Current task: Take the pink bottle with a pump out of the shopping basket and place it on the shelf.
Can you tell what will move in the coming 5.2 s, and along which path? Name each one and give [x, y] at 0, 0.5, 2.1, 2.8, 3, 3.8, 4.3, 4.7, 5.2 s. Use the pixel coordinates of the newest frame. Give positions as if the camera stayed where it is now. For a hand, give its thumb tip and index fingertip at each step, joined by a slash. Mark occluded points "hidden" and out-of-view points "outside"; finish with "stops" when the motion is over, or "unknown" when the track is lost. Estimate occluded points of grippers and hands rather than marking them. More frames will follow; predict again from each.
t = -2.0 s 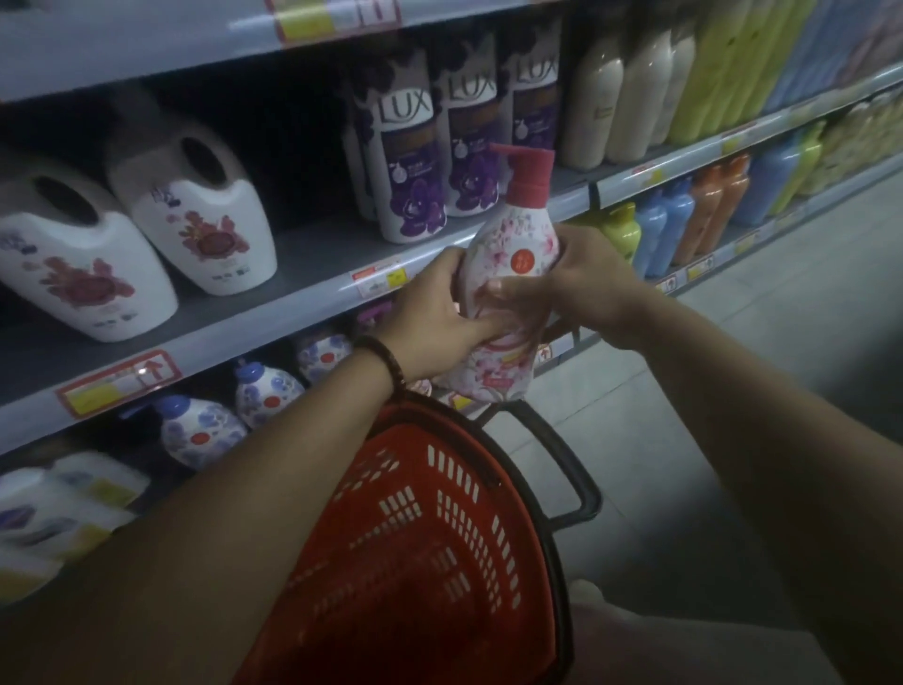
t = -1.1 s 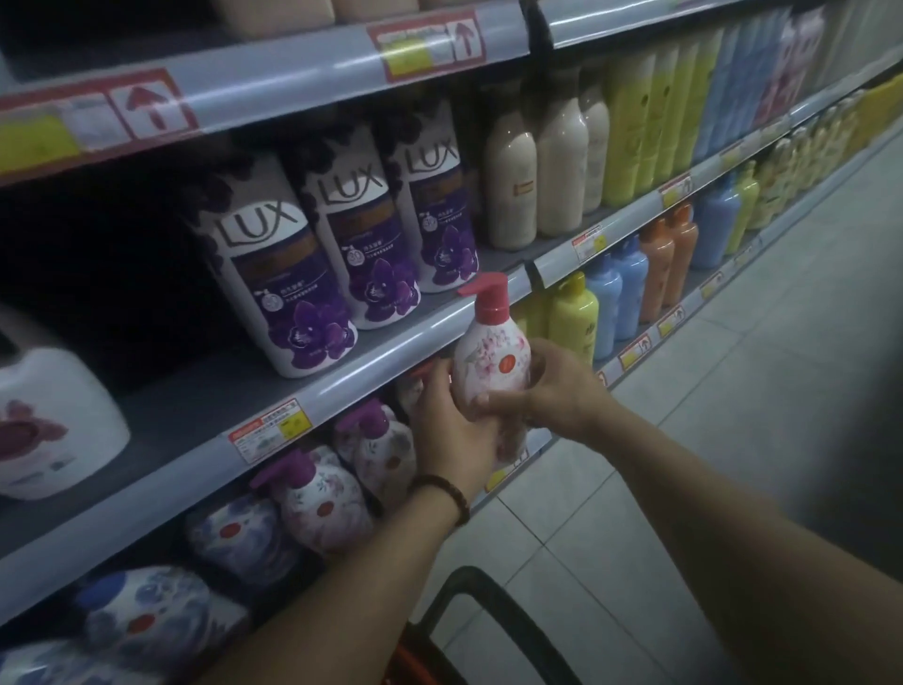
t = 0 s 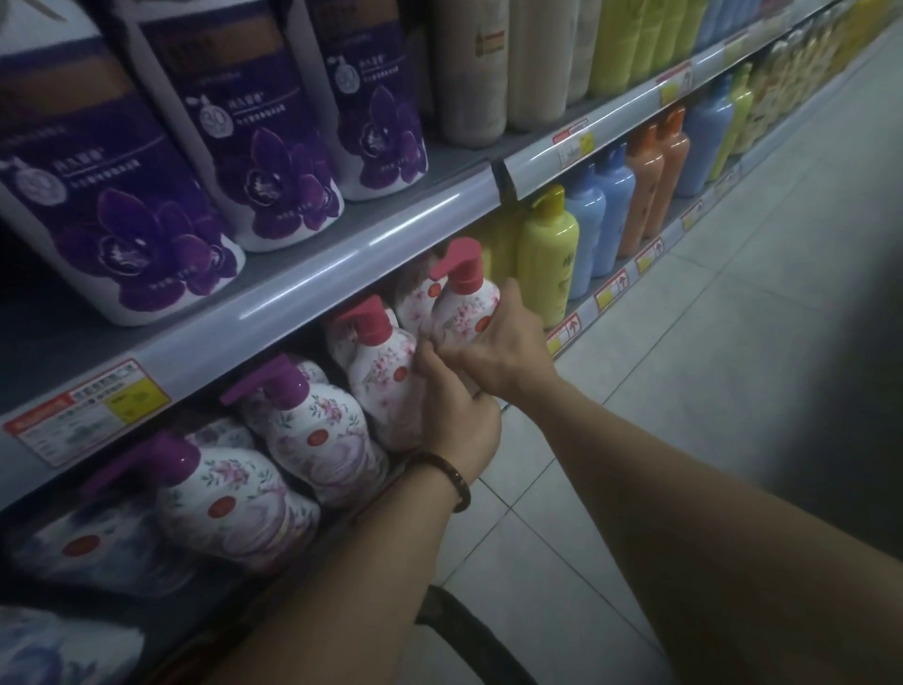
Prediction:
left hand: [474, 384]/[423, 336] [494, 387]/[450, 343] [493, 405]/[458, 356] [446, 406]/[457, 367] [381, 438]/[397, 390] outside outside outside outside
right hand: [428, 339]/[483, 299] [434, 341]/[486, 299] [458, 362]/[482, 338] [428, 355]/[440, 356] [344, 381]/[374, 383] outside outside outside outside

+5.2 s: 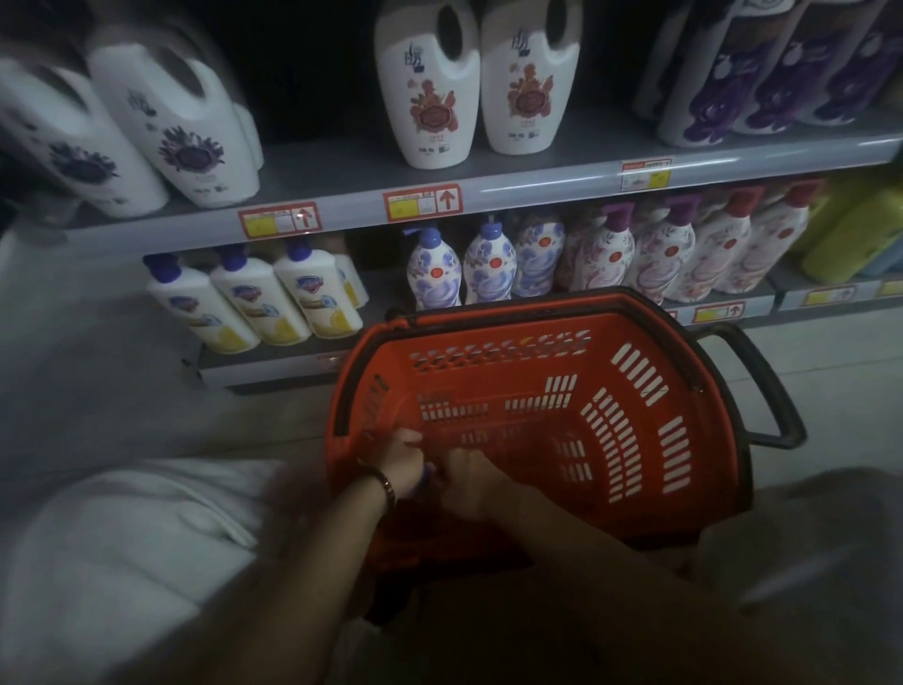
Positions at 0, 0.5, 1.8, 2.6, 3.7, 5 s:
blue floral pump bottle: [427, 487] [436, 473] [508, 379] [574, 206] [554, 265] [545, 271]
left hand: [421, 460]/[422, 440] [425, 450]/[436, 445] [523, 386]/[512, 309] [594, 224]/[578, 179] [548, 269]/[540, 249] [537, 257]/[533, 240]
right hand: [428, 476]/[428, 465] [431, 482]/[442, 446] [514, 334]/[506, 309] [581, 222]/[580, 172] [564, 275]/[566, 234] [549, 267]/[563, 247]

